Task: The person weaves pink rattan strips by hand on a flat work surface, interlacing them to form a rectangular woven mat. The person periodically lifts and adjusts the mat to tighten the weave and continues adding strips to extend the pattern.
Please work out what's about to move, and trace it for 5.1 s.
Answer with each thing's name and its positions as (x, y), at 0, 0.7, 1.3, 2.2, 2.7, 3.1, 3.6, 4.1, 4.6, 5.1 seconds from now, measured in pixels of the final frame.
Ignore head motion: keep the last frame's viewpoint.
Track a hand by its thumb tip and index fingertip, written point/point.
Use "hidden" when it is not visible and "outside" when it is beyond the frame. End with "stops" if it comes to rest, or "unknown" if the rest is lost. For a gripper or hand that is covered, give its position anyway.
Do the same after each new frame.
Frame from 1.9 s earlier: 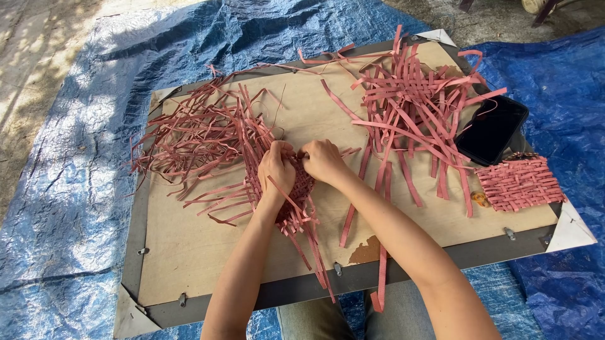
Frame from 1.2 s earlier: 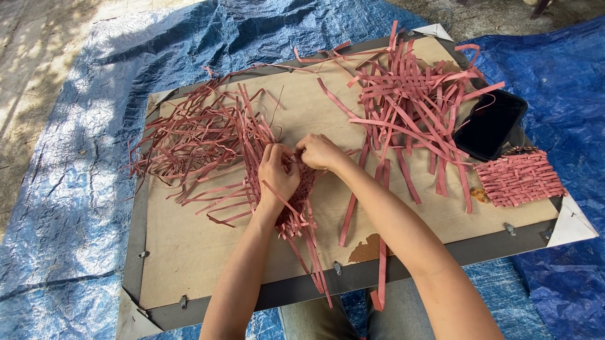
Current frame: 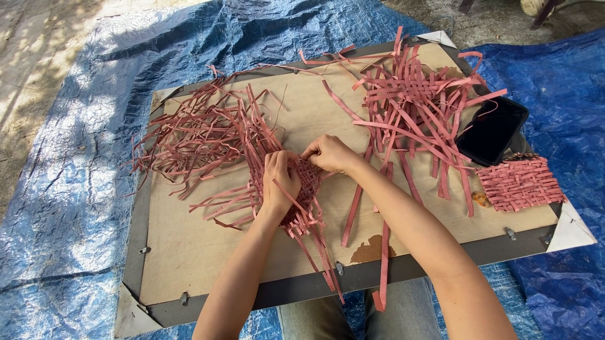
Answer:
partly woven pink rattan mat with loose ends: (288, 189) (286, 190) (287, 190) (287, 192) (295, 192) (288, 192) (286, 198) (279, 200) (281, 194) (280, 192)
long pink rattan strip: (386, 240) (386, 240) (386, 240) (386, 240) (386, 240) (386, 240) (386, 240) (389, 242) (441, 226) (432, 236)
long pink rattan strip: (358, 192) (358, 192) (358, 192) (358, 192) (358, 192) (358, 192) (358, 192) (375, 216) (417, 188) (378, 223)
left hand: (285, 169)/(295, 160) (286, 169)/(295, 162) (294, 172)/(299, 157) (301, 168)/(309, 164) (278, 174)/(297, 157) (325, 203)/(311, 182) (288, 214)/(279, 198) (299, 236)/(300, 238) (286, 229)/(293, 216) (278, 231)/(283, 215)
right hand: (311, 159)/(303, 161) (310, 162)/(304, 165) (311, 169)/(302, 167) (328, 138)/(327, 131) (341, 152)/(339, 149) (328, 160)/(328, 160) (324, 168)/(327, 177) (357, 229)/(369, 196) (412, 190)/(399, 175) (313, 186)/(315, 182)

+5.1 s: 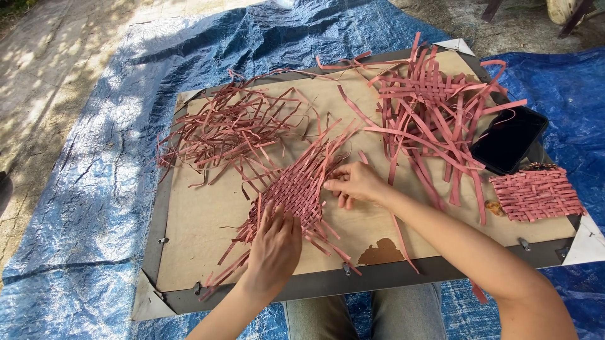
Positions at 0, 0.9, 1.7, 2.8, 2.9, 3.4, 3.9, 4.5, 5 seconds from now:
partly woven pink rattan mat with loose ends: (293, 194) (283, 211) stops
left hand: (290, 231)/(295, 216) (317, 213)/(316, 207) (319, 218)/(318, 209) (320, 220)/(318, 207) (321, 220)/(319, 207) (320, 220)/(319, 212) (322, 222)/(318, 208) (324, 221)/(321, 211) (324, 221)/(320, 213)
right hand: (325, 189)/(328, 185) (324, 204)/(324, 197) (325, 206)/(327, 196) (330, 207)/(329, 200) (328, 207)/(328, 200) (328, 207)/(331, 201) (325, 203)/(324, 203) (324, 202)/(336, 179) (324, 212)/(325, 211)

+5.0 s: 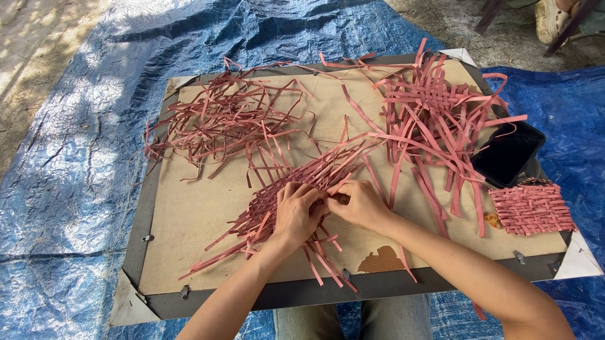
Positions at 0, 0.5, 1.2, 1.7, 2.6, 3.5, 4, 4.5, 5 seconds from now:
left hand: (327, 209)/(324, 200) (322, 194)/(322, 187) (322, 190)/(316, 190) (321, 192)/(316, 192) (318, 197)/(324, 194) (323, 192)/(327, 189) (317, 195)/(323, 196) (322, 182)/(324, 178) (326, 185)/(323, 183)
right hand: (328, 199)/(330, 199) (333, 195)/(325, 193) (330, 189)/(335, 190) (335, 195)/(334, 196) (334, 192)/(334, 197) (332, 190)/(336, 191) (330, 189)/(330, 188) (325, 188)/(323, 184) (323, 187)/(324, 185)

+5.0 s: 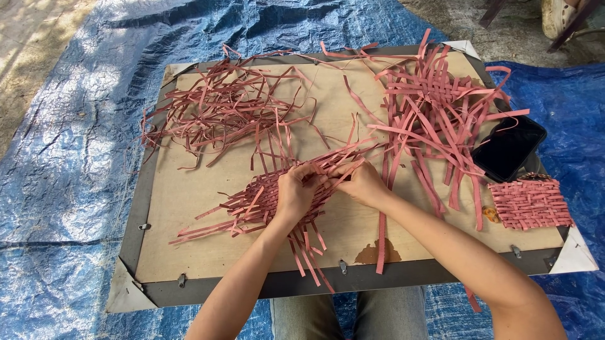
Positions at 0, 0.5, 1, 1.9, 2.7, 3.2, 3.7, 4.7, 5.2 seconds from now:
left hand: (329, 177)/(325, 175) (321, 176)/(316, 175) (316, 173)/(318, 170) (320, 190)/(327, 185) (322, 189)/(325, 186) (323, 185)/(325, 183) (316, 187)/(324, 186) (321, 172)/(321, 169) (314, 170)/(313, 172)
right hand: (326, 179)/(326, 177) (325, 186)/(324, 183) (333, 182)/(327, 181) (335, 182)/(333, 182) (340, 193)/(340, 188) (339, 181)/(334, 180) (331, 179)/(329, 176) (327, 182)/(328, 177) (342, 172)/(350, 159)

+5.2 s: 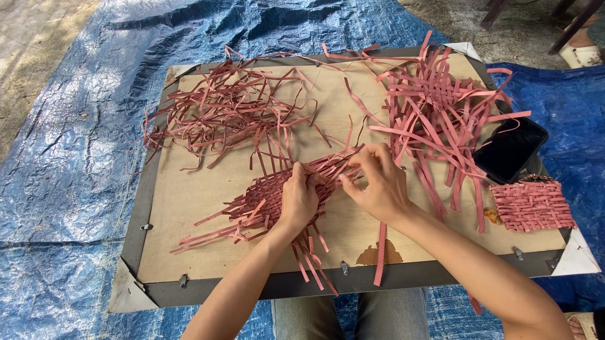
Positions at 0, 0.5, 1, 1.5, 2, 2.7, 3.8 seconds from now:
left hand: (315, 174)/(314, 175) (315, 177)/(314, 177) (315, 183)/(322, 186) (324, 184)/(326, 179) (321, 187)/(326, 183) (321, 178)/(315, 163) (301, 165)/(301, 159)
right hand: (344, 176)/(351, 163) (327, 182)/(323, 178) (331, 182)/(327, 182) (333, 183)/(329, 186) (333, 187)/(333, 186) (323, 185)/(320, 174) (324, 180)/(320, 178)

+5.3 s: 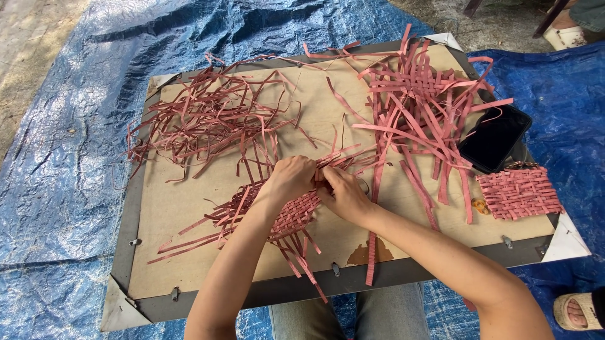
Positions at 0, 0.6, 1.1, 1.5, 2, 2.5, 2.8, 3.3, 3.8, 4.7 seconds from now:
left hand: (305, 180)/(306, 177) (303, 188)/(303, 182) (296, 178)/(289, 168) (295, 178)/(289, 170) (286, 169)/(287, 161) (295, 181)/(302, 180) (298, 181)/(302, 178) (293, 180)/(299, 176) (289, 182)/(300, 179) (298, 177)/(296, 177)
right hand: (323, 190)/(320, 183) (317, 178)/(311, 176) (311, 183)/(306, 170) (313, 198)/(310, 194) (301, 180)/(299, 176) (304, 174)/(299, 174) stops

